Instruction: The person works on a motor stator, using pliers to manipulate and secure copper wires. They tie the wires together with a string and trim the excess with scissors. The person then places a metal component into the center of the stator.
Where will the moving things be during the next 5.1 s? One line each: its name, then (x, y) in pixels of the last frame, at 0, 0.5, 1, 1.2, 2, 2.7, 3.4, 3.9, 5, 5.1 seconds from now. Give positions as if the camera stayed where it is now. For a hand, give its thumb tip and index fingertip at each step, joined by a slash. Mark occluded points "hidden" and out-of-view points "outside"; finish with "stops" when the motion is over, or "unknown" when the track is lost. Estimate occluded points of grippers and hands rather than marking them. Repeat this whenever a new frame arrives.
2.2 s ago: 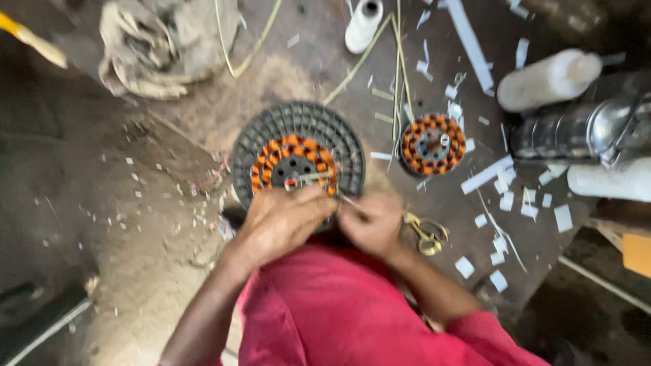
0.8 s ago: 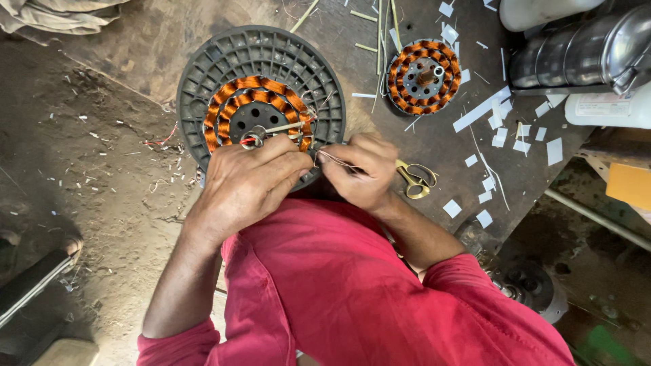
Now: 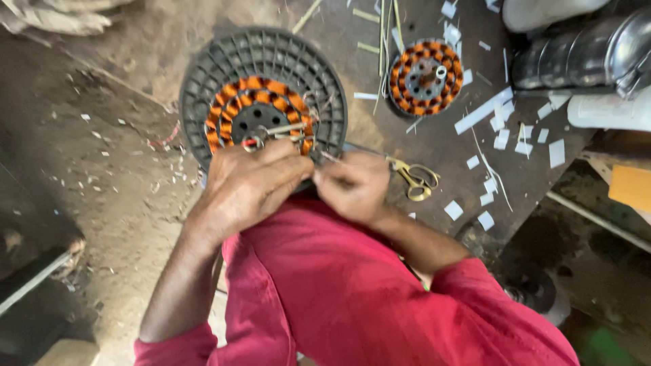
copper-wound stator with sleeved leads: (259, 125) (259, 127) (260, 125) (261, 130) (252, 124) (253, 132) (251, 127) (250, 126) (244, 128) (244, 129)
brass-handled scissors: (404, 172) (404, 172) (404, 172) (404, 172) (404, 172) (376, 176) (285, 211) stops
small metal scraping blade: (334, 160) (338, 163) (339, 176) hidden hidden hidden hidden hidden hidden hidden
left hand: (300, 176)/(305, 165) (302, 177)/(307, 168) (298, 173)/(299, 167) (298, 173)/(298, 170) (295, 168)/(296, 164) (286, 187)/(277, 176) (299, 168)/(297, 138) (286, 166)/(298, 156) (285, 155)/(289, 147) (286, 157)/(292, 147)
right hand: (321, 176)/(327, 176) (322, 176)/(326, 173) (308, 186)/(318, 160) (312, 174)/(313, 161) (308, 165)/(311, 149) (364, 198)/(346, 159) (310, 174)/(316, 150) (324, 156)/(332, 153) (304, 146)/(320, 142) (306, 151)/(319, 146)

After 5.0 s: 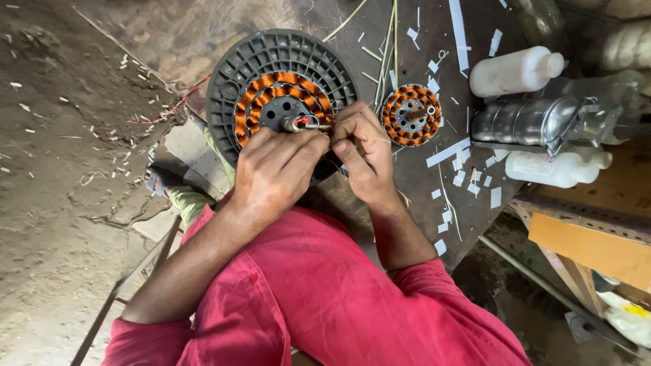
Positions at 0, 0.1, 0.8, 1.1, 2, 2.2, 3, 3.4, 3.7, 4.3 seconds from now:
left hand: (312, 148)/(323, 139) (312, 150)/(325, 140) (322, 157)/(327, 146) (324, 155)/(330, 143) (328, 156)/(331, 147) (332, 159)/(334, 148) (335, 155)/(333, 143) (335, 153)/(333, 143) (333, 149)/(329, 138) (336, 152)/(335, 140)
right hand: (333, 141)/(339, 143) (337, 145)/(339, 146) (359, 139)/(351, 136) (387, 142)/(379, 138) (343, 167)/(349, 156) (347, 160)/(354, 149) (346, 152)/(354, 142) (346, 150)/(352, 139) (348, 153)/(353, 141) (350, 142)/(357, 134)

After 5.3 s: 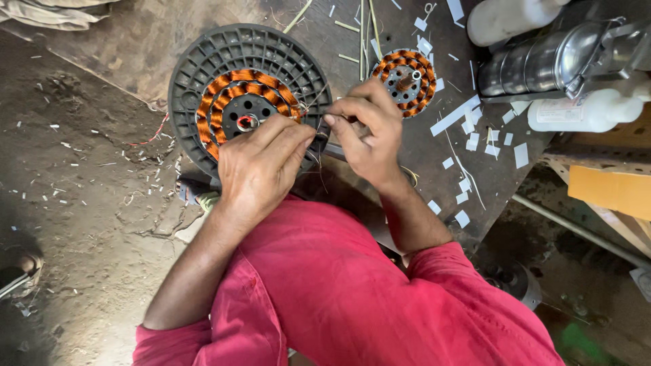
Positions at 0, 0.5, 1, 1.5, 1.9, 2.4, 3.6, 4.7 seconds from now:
brass-handled scissors: (392, 171) (392, 171) (392, 171) (392, 171) (392, 171) (392, 171) (392, 171) (369, 186)
small metal scraping blade: hidden (348, 176) (356, 179) (357, 156) (356, 178) (353, 150) hidden hidden
left hand: (310, 142)/(310, 134) (312, 158)/(312, 148) (307, 165)/(311, 154) (310, 164)/(313, 154) (311, 168)/(312, 157) (315, 165)/(314, 155) (311, 161)/(305, 129) (320, 164)/(308, 157)
right hand: (330, 124)/(335, 116) (319, 154)/(324, 149) (325, 158)/(333, 161) (332, 154)/(345, 158) (324, 165)/(333, 165) (327, 153)/(331, 148) (322, 173)/(332, 124) (370, 151)/(342, 147)

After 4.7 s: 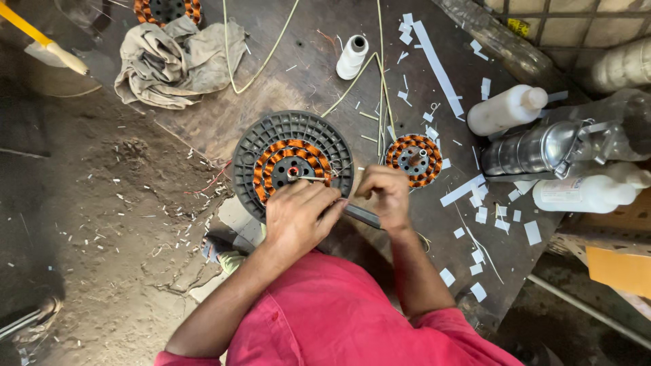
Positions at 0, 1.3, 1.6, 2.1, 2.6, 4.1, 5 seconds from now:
copper-wound stator with sleeved leads: (292, 174) (280, 160) stops
small metal scraping blade: hidden (356, 206) (327, 226) (316, 224) (320, 218) hidden (329, 203)
left hand: (343, 203)/(335, 197) (296, 220)/(291, 216) (300, 226)/(297, 220) (300, 226)/(297, 222) (299, 228)/(298, 222) (334, 199)/(337, 186) (338, 225)/(336, 221)
right hand: (384, 199)/(360, 195) (359, 215)/(354, 197) (325, 231)/(323, 226) (312, 226)/(308, 223) (316, 222)/(311, 215) (336, 221)/(330, 220) (333, 209)/(338, 204)

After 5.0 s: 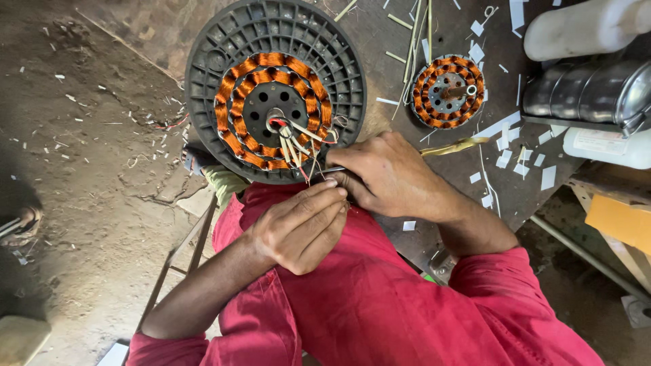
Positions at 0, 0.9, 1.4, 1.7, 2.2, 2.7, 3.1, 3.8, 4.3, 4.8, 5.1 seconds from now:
small metal scraping blade: (334, 170) (363, 167) (380, 161) (407, 154) (374, 155) (344, 167) (349, 172) (374, 145) (372, 143) (399, 136) hidden
left hand: (343, 207)/(341, 203) (355, 216)/(354, 209) (336, 171)/(339, 174) (340, 180)/(340, 168) (352, 221)/(357, 210) (352, 225)/(356, 212) (348, 227)/(352, 215) outside outside outside (189, 153)/(162, 102)
right hand: (337, 179)/(346, 172) (353, 172)/(342, 167) (368, 165)/(359, 164) (398, 160)/(385, 158) (364, 161)/(347, 156) (341, 174)/(336, 172) (339, 177)/(342, 176) (367, 146)/(366, 148) (367, 152)/(369, 130) (396, 150)/(406, 130) (363, 50)/(348, 25)

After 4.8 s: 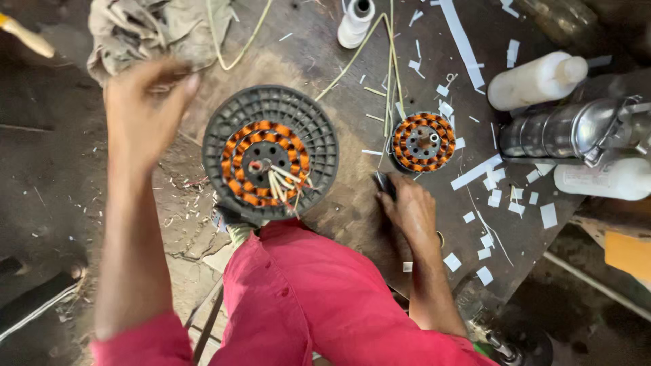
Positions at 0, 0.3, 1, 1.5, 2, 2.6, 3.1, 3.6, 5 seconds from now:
copper-wound stator with sleeved leads: (264, 163) (251, 172) (251, 203) (255, 208) (254, 206) (257, 200) (264, 197) (272, 194) (270, 195)
round black ribbed plastic stand: (271, 153) (259, 158) (284, 174) stops
left hand: (196, 82)/(187, 65) (200, 200)/(183, 164) (272, 214)/(269, 200) (277, 225)/(280, 216) (275, 228)/(281, 212) (276, 224)/(285, 216) (278, 237)/(288, 227) (283, 232)/(294, 216) (297, 242)/(294, 228)
right hand: (381, 195)/(389, 178) (337, 117)/(327, 100) (308, 239)/(303, 224) (304, 224)/(303, 218) (292, 223)/(302, 211) (299, 227)/(300, 218) (300, 231)/(301, 219) (302, 225)/(308, 214) (320, 239)/(323, 221)

